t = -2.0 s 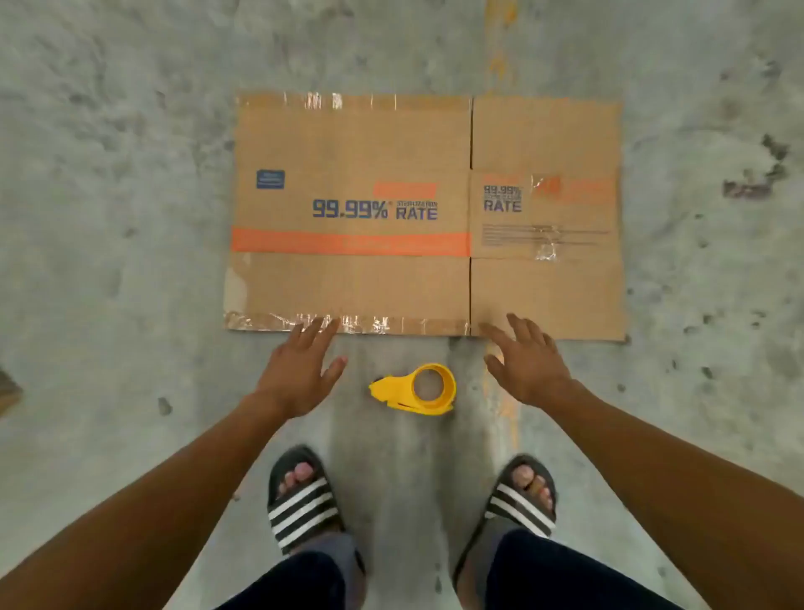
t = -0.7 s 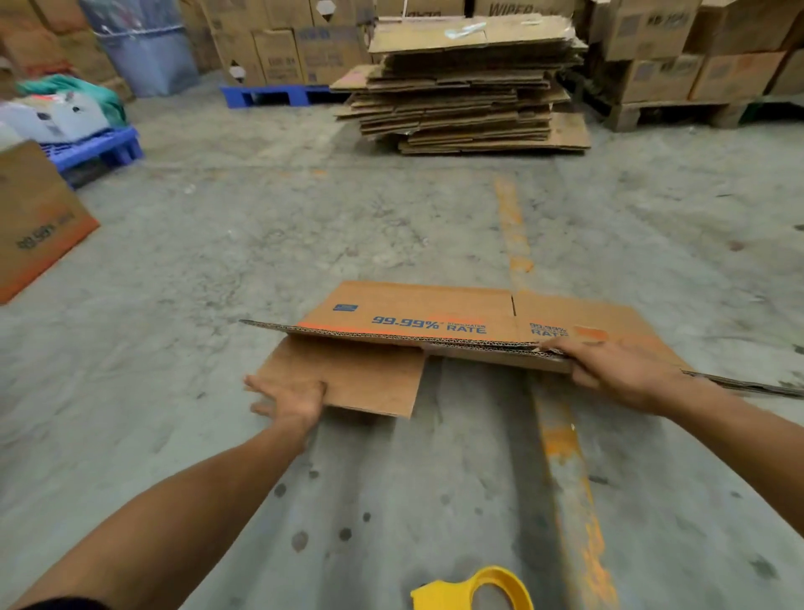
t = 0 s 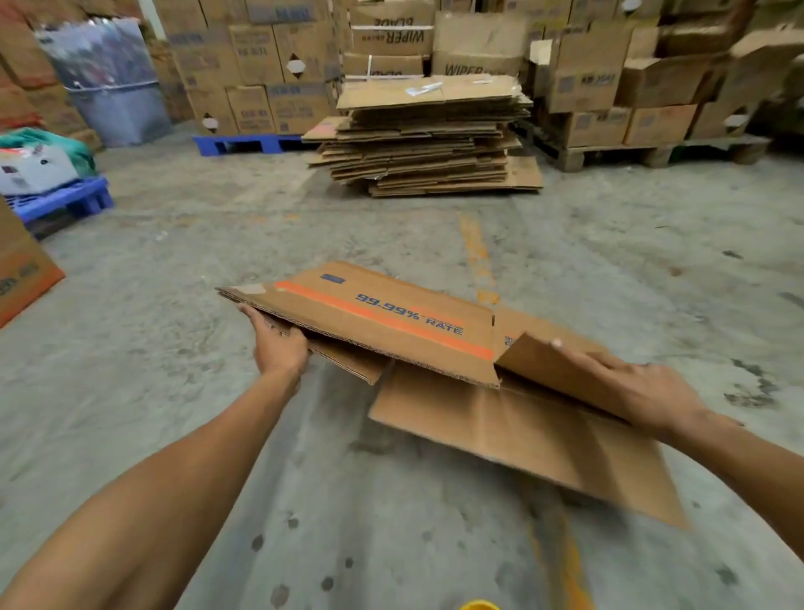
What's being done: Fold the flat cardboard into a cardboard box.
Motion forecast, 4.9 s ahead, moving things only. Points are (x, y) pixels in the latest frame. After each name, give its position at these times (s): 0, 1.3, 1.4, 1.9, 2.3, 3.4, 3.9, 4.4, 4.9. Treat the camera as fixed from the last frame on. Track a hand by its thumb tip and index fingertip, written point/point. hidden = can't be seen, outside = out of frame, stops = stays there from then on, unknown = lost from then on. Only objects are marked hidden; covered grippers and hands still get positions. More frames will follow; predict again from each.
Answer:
brown cardboard box with orange stripe: (459, 371) (434, 349) (434, 347) (440, 355) (447, 354) (449, 358) (449, 358) (447, 363) (447, 365)
left hand: (297, 330)/(237, 303) (341, 253)/(349, 251) (352, 299)/(350, 283) (362, 350)/(358, 319) (361, 353)/(359, 321) (400, 287)/(394, 251) (360, 303)/(359, 283) (332, 308)/(336, 289) (319, 309)/(301, 287)
right hand: (611, 378)/(568, 331) (548, 222)/(542, 253) (537, 288)/(531, 294) (479, 282)/(492, 287) (468, 216)/(462, 160) (460, 242)/(506, 252) (512, 291)/(510, 273) (520, 297)/(527, 279) (544, 296)/(561, 277)

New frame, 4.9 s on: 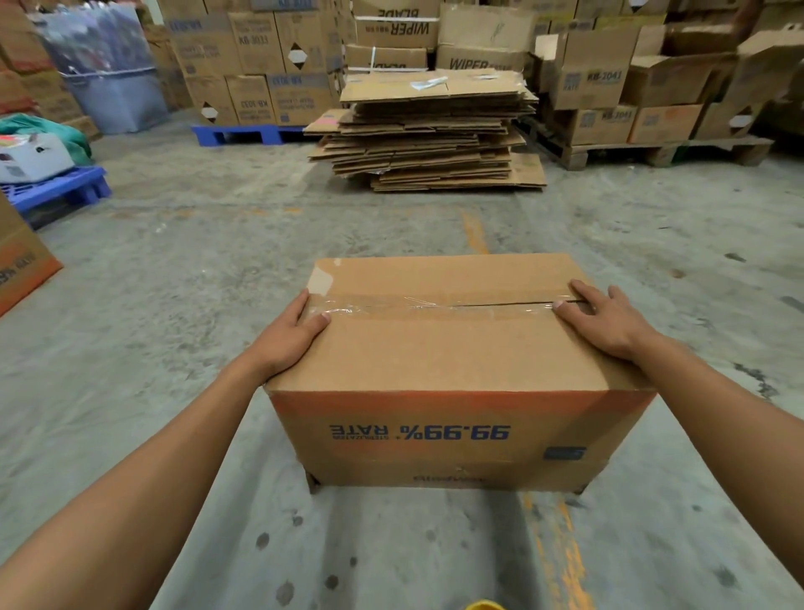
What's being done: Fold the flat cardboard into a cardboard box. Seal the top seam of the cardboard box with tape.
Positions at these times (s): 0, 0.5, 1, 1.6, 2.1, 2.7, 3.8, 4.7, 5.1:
brown cardboard box with orange stripe: (455, 370) (455, 380) (463, 396) (484, 389) (477, 388) (476, 393) (470, 398) stops
yellow tape dispenser: (484, 605) (484, 605) (484, 605) (484, 605) outside outside (570, 307) (577, 321) (542, 333)
left hand: (327, 312)/(308, 288) (332, 316)/(305, 295) (334, 329)/(304, 307) (390, 337)/(374, 310) (400, 341)/(387, 313) (400, 341)/(389, 314) (505, 296)/(507, 309) (495, 322)/(492, 322) (411, 323)/(421, 320)
right hand: (553, 303)/(569, 283) (570, 317)/(580, 302) (579, 324)/(607, 313) outside outside outside/(404, 593) (589, 253)/(527, 242) (585, 270)/(521, 261) (536, 298)/(489, 284)

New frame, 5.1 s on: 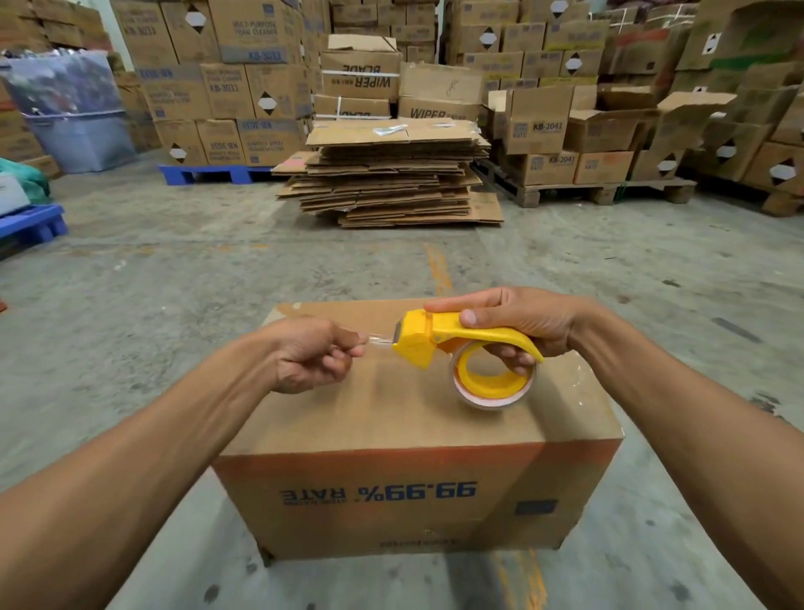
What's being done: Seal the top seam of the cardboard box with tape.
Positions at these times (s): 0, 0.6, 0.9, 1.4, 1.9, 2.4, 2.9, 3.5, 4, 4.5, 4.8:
brown cardboard box with orange stripe: (415, 430) (415, 430) (415, 430) (415, 430) (415, 430) (415, 430) (415, 430) (412, 419) (413, 417) (416, 416) (431, 414)
yellow tape dispenser: (471, 352) (365, 316) (359, 331) (355, 335) (356, 338) (348, 324) (346, 332) (341, 337) (341, 336) (344, 334) (419, 332)
left hand: (359, 349)/(367, 345) (199, 332)/(201, 320) (221, 354)/(217, 364) (220, 358)/(222, 363) (222, 367)/(215, 370) (210, 326)/(206, 336) (219, 357)/(214, 364) (246, 387)/(251, 389) (236, 378)/(237, 383) (293, 371)/(279, 340) (293, 372)/(280, 342)
right hand: (464, 320)/(425, 308) (338, 301)/(324, 295) (335, 323)/(321, 318) (334, 327)/(320, 322) (332, 333)/(318, 325) (325, 318)/(311, 311) (321, 330)/(308, 322) (312, 334)/(304, 329) (315, 335)/(307, 331) (317, 343)/(302, 334) (396, 338)/(375, 331)

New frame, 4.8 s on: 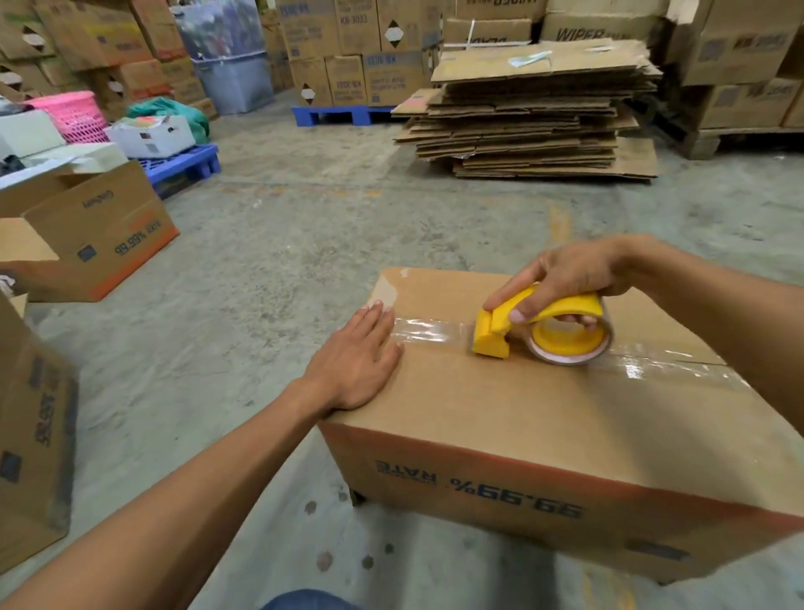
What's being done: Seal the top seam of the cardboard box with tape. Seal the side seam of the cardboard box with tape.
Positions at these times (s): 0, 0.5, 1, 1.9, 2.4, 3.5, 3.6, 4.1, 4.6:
brown cardboard box with orange stripe: (546, 421) (573, 425) (562, 418) (581, 399) (613, 406) (577, 408) (572, 404) (579, 399) (594, 401)
yellow tape dispenser: (546, 327) (631, 337) (685, 347) outside outside outside outside outside outside
left hand: (399, 341)/(390, 306) (444, 343)/(437, 298) (549, 363)/(541, 319) outside/(770, 347) outside/(773, 349) outside/(734, 398) outside/(735, 404) outside/(762, 394) outside
right hand: (516, 326)/(490, 313) (590, 340)/(561, 323) (652, 344)/(614, 326) outside outside outside outside outside outside

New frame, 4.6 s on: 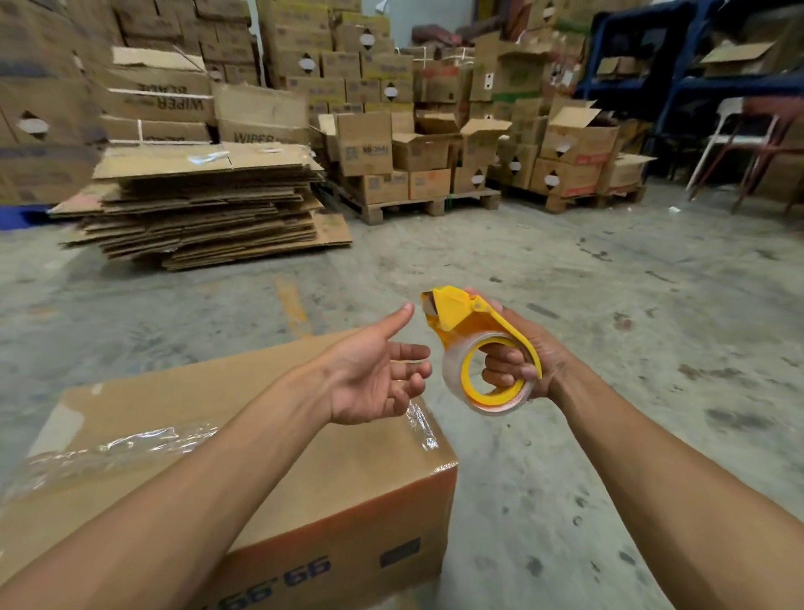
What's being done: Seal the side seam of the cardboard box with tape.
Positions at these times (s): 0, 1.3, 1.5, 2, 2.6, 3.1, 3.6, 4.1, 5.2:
brown cardboard box with orange stripe: (245, 478) (245, 478) (245, 478) (245, 478) (245, 478) (245, 478) (245, 478) (245, 478) (270, 410)
yellow tape dispenser: (484, 350) (490, 366) (500, 360) (492, 373) (493, 404) (467, 378) (428, 386) (398, 386) (401, 388)
left hand: (418, 308)/(426, 356) (429, 369)/(418, 388) (417, 351)/(430, 394) (437, 375)/(440, 377) (265, 377)/(271, 375) (331, 297)/(337, 303) (353, 303)/(355, 307) (357, 306)/(356, 311) (365, 278)/(382, 325)
right hand: (489, 304)/(490, 333) (491, 322)/(456, 311) (505, 314)/(467, 303) (490, 327)/(455, 321) (478, 368)/(449, 364) (445, 344)/(427, 338) (398, 344)/(391, 335) (373, 348)/(371, 334) (377, 347)/(375, 333)

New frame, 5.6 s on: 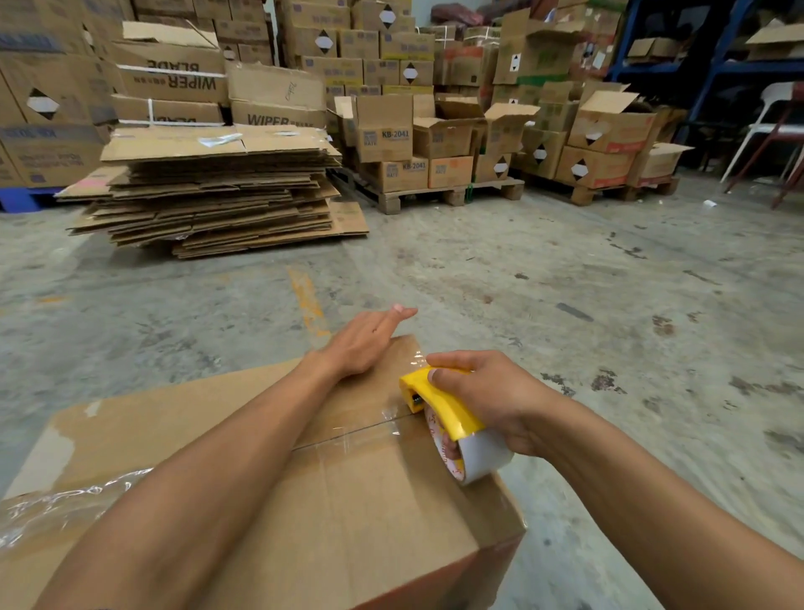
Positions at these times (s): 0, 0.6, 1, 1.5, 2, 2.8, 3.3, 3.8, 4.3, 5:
brown cardboard box with orange stripe: (295, 491) (274, 522) (269, 521) (241, 540) (232, 596) (246, 590) (239, 598) outside (294, 559) (384, 565)
yellow tape dispenser: (455, 423) (457, 424) outside outside outside outside outside outside outside outside
left hand: (401, 306)/(418, 312) (413, 361)/(435, 345) (412, 369)/(436, 347) (497, 472)/(532, 456) (504, 487)/(528, 458) (519, 544)/(505, 500) (526, 497)/(527, 460) (401, 604)/(415, 488) outside/(90, 606) outside/(468, 584)
right hand: (430, 373)/(423, 358) (430, 369)/(427, 402) (539, 536)/(516, 513) (525, 518)/(508, 500) outside outside outside outside outside outside

